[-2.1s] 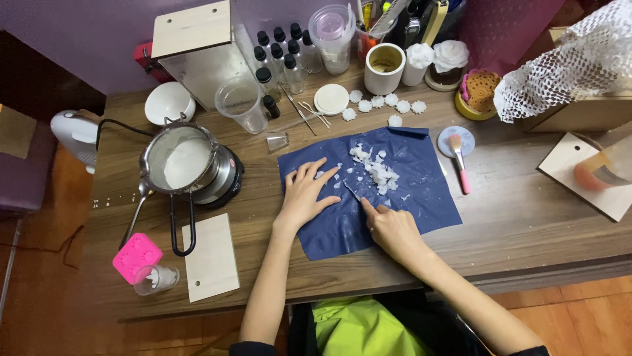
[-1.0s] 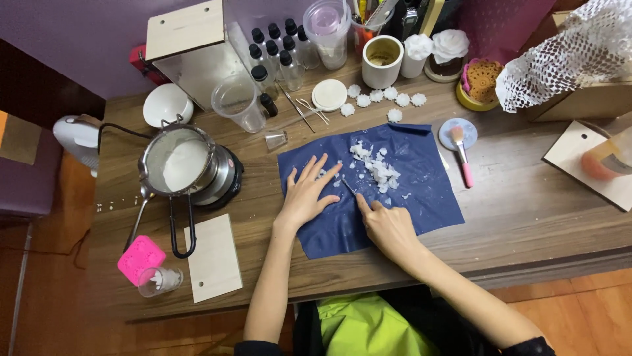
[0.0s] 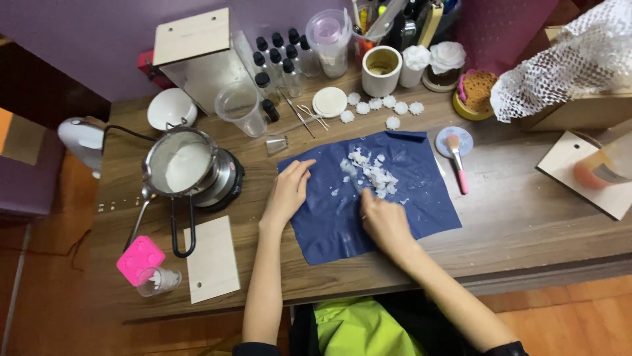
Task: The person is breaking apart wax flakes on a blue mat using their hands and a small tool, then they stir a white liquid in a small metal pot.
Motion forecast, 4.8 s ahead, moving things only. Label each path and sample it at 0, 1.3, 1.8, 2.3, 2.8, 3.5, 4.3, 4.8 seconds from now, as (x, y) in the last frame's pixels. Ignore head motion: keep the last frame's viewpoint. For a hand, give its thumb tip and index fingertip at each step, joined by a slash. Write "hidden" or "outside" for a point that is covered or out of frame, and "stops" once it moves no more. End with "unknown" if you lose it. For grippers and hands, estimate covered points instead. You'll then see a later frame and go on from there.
thin metal spatula tool: (361, 194) (396, 212) (407, 234) (450, 230) (446, 178) (435, 175) (356, 237) (335, 250)
pile of white wax flakes: (372, 174) (374, 174) (379, 171) (379, 171) (392, 173) (397, 176) (384, 185) (384, 185)
left hand: (308, 173)/(317, 162) (316, 177)/(333, 172) (352, 207)/(351, 176) (362, 192)/(347, 150) (380, 183)/(374, 142) (370, 169)/(382, 145) (307, 207)/(295, 212) (281, 204)/(276, 216)
right hand: (369, 212)/(368, 202) (397, 231)/(396, 223) (408, 243)/(410, 235) (458, 238)/(456, 230) (448, 181)/(445, 178) (435, 176)/(434, 173) (344, 268)/(345, 236) (335, 246)/(335, 247)

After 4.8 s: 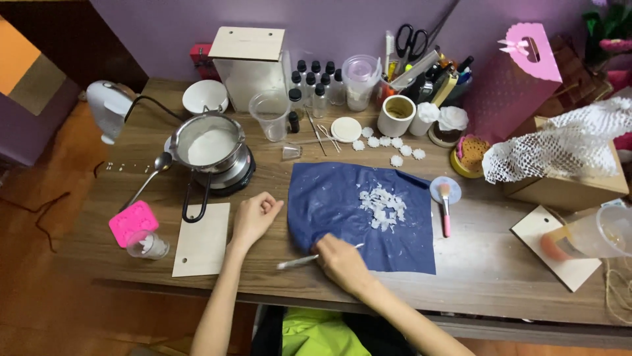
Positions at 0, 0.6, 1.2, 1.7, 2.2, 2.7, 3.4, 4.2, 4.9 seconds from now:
thin metal spatula tool: (319, 257) (346, 210) (354, 202) (348, 203) (322, 225) (399, 219) (430, 205) (428, 182) (404, 191)
blue mat: (362, 217) (368, 208) (371, 204) (368, 211) (359, 210) (351, 215) (348, 217) (345, 217) (341, 227)
left hand: (281, 204)/(273, 213) (360, 230)/(348, 214) (333, 222)/(343, 214) (312, 237)/(316, 226) (380, 291)/(380, 270) (360, 330)/(364, 301) (337, 270)/(360, 240) (298, 252)/(312, 246) (344, 262)/(349, 230)
right hand: (320, 253)/(320, 254) (338, 210)/(341, 210) (344, 199)/(343, 201) (338, 201)/(337, 204) (313, 226)/(317, 224) (394, 214)/(384, 201) (408, 201)/(409, 196) (410, 177)/(414, 173) (382, 196)/(390, 189)

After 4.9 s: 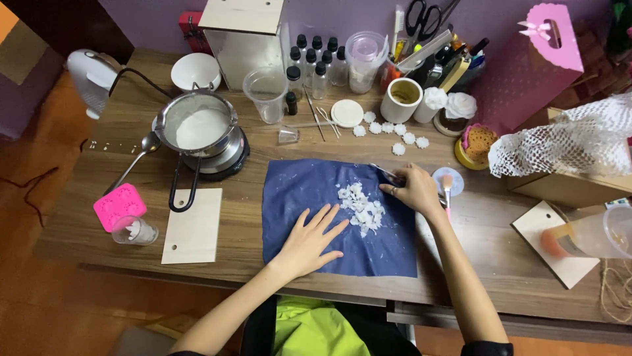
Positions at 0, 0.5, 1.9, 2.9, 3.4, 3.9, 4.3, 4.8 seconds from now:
small steel pot with black handle: (199, 124) (199, 124) (221, 142) (330, 236) stops
thin metal spatula tool: (407, 182) (401, 181) (445, 212) (392, 249) (362, 259) (359, 260) (350, 266) (381, 246)
left hand: (341, 254)/(348, 221) (341, 249)/(347, 218) (214, 207)/(231, 202) (321, 299)/(320, 308) (299, 223)/(297, 198) (304, 237)/(315, 204) (304, 236)/(315, 204) (301, 234)/(307, 199)
right hand: (383, 186)/(392, 179) (375, 190)/(379, 176) (435, 204)/(431, 200) (399, 259)/(393, 246) (388, 274)/(362, 255) (383, 279)/(360, 259) (371, 284)/(348, 264) (391, 253)/(382, 246)

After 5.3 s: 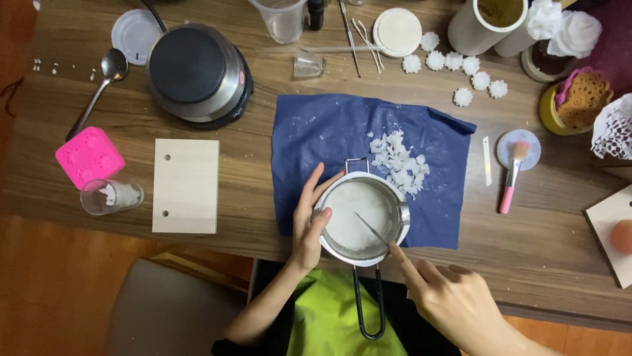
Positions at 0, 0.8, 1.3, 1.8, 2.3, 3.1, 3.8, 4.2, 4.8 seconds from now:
small steel pot with black handle: (362, 219) (360, 218) (359, 219) (362, 216) (359, 218) (369, 212) (371, 213) (370, 216) (368, 200)
thin metal spatula tool: (395, 251) (409, 237) (402, 220) (421, 219) (420, 200) (404, 217) (417, 224) (425, 224) (497, 205)
left hand: (329, 209)/(320, 165) (346, 190)/(341, 153) (341, 187)/(342, 153) (336, 254)/(327, 259) (359, 279)/(302, 194) (362, 261)/(331, 196) (360, 260)/(334, 197) (361, 268)/(333, 203) (367, 251)/(315, 184)
right hand: (431, 274)/(396, 245) (410, 243)/(403, 235) (413, 233)/(400, 221) (396, 216)/(391, 218) (396, 201)/(386, 202) (393, 213)/(392, 218) (381, 223)/(383, 227) (391, 231)/(393, 231) (427, 199)/(439, 193)

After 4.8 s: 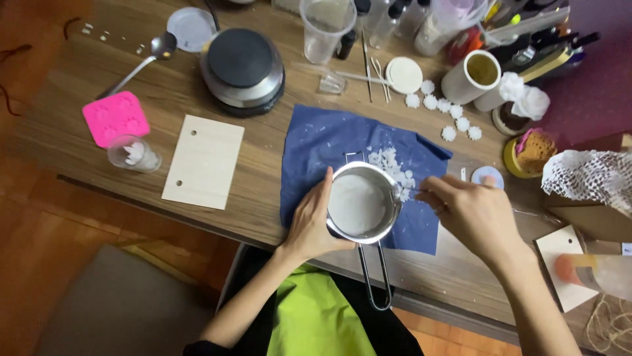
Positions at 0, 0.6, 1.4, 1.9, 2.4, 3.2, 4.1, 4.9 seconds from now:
thin metal spatula tool: (472, 203) (425, 186) (394, 201) (400, 204) (400, 245) (401, 247) (393, 230) (388, 229)
right hand: (419, 195)/(428, 191) (474, 158)/(447, 187) (420, 171)/(408, 208) (406, 178)/(400, 219) (418, 232)/(405, 264) (409, 227)/(399, 265) (413, 212)/(393, 249) (408, 205)/(393, 246)

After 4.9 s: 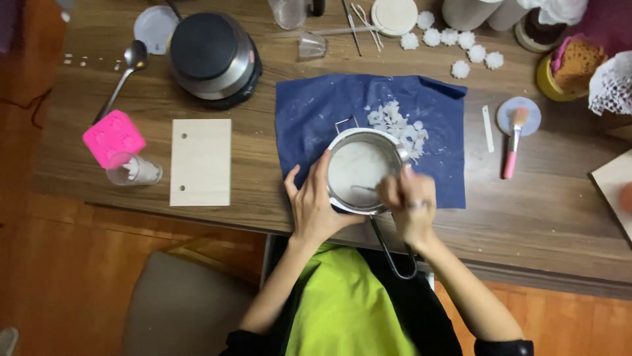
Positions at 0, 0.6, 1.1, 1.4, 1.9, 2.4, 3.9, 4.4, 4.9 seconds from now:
thin metal spatula tool: (393, 196) (396, 199) (410, 186) (391, 171) (412, 200) (411, 221) (394, 217) (379, 216) (375, 213)
left hand: (371, 212)/(329, 152) (375, 212)/(329, 153) (374, 213)/(325, 151) (372, 212)/(323, 150) (374, 214)/(327, 152) (374, 215)/(329, 153) (383, 226)/(398, 212) (386, 213)/(379, 205) (382, 207)/(375, 203)
right hand: (409, 165)/(402, 212) (394, 180)/(387, 219) (397, 150)/(400, 193) (394, 137)/(395, 181) (410, 170)/(408, 215) (399, 200)/(405, 239) (400, 282)/(402, 272) (371, 262)/(372, 239) (371, 257)/(375, 241)

